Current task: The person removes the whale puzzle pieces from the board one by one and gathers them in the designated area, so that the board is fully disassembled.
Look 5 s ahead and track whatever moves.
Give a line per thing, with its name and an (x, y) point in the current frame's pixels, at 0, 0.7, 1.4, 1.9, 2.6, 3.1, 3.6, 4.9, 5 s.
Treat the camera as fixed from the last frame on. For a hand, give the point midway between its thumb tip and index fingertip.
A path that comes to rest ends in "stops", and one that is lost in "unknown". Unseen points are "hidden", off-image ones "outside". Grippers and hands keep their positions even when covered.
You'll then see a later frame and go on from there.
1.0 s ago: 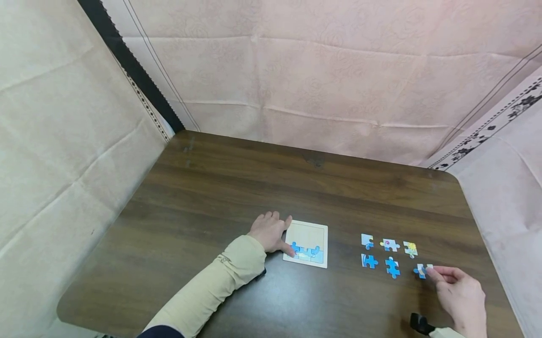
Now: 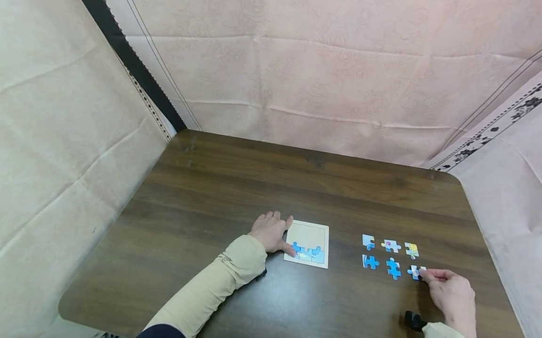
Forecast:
right hand: (424, 272) (419, 272) (421, 271) (404, 250) (299, 244) (293, 250) stops

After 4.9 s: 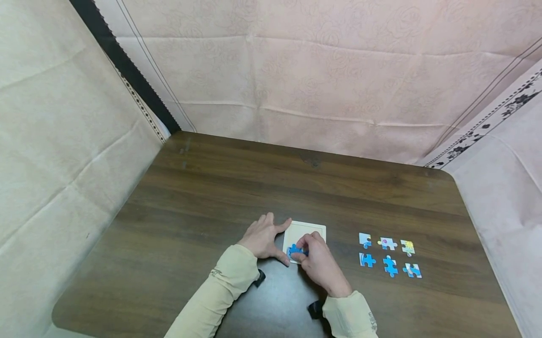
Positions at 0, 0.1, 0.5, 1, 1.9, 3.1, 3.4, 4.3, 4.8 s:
blue whale-head corner puzzle piece: (293, 253) (293, 253) (294, 251) (296, 249) (368, 269) (369, 284) stops
right hand: (293, 253) (294, 253) (296, 249) (299, 248) (368, 267) (369, 280) (368, 280) (366, 279) (327, 256)

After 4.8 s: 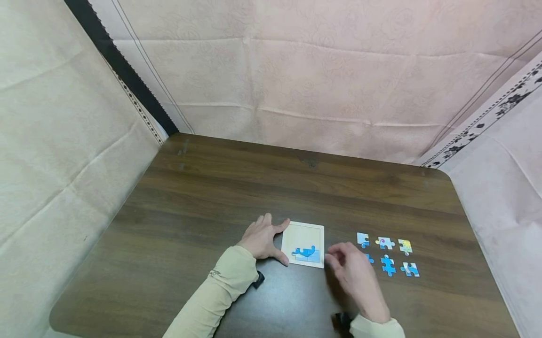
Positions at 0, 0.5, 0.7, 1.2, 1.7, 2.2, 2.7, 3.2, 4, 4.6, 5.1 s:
blue whale-belly edge puzzle piece: (302, 254) (302, 254) (302, 254) (300, 254) (300, 253) (300, 253) (300, 253) (300, 254) (300, 256) (358, 252) (396, 283)
right hand: (326, 256) (298, 251) (298, 253) (297, 253) (297, 254) (298, 254) (298, 255) (296, 256) (302, 254) (361, 252) (396, 279)

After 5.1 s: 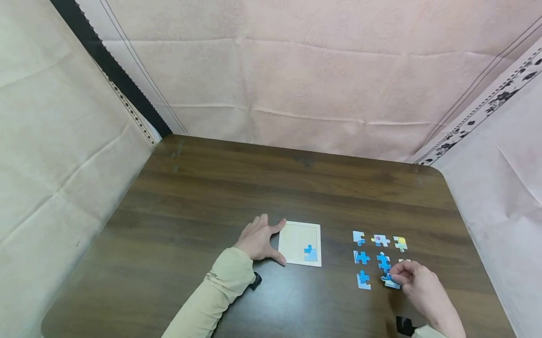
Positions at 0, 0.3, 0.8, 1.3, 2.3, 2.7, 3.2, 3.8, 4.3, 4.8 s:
right hand: (392, 277) (390, 280) (385, 281) (386, 281) (385, 266) (335, 250) (310, 252) stops

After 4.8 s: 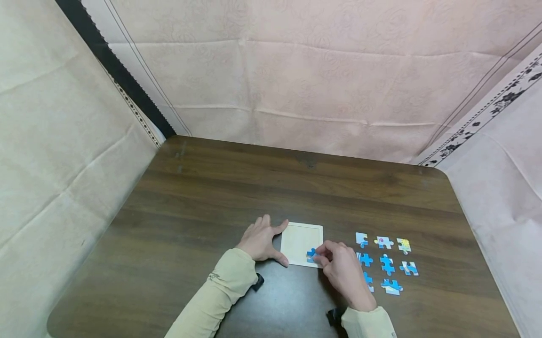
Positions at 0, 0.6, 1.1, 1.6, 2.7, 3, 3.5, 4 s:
light blue corner puzzle piece: (313, 255) (319, 256) (351, 257) (402, 275) (416, 298) stops
right hand: (314, 257) (322, 255) (353, 256) (404, 272) (419, 296) (420, 295) (420, 291) (420, 289)

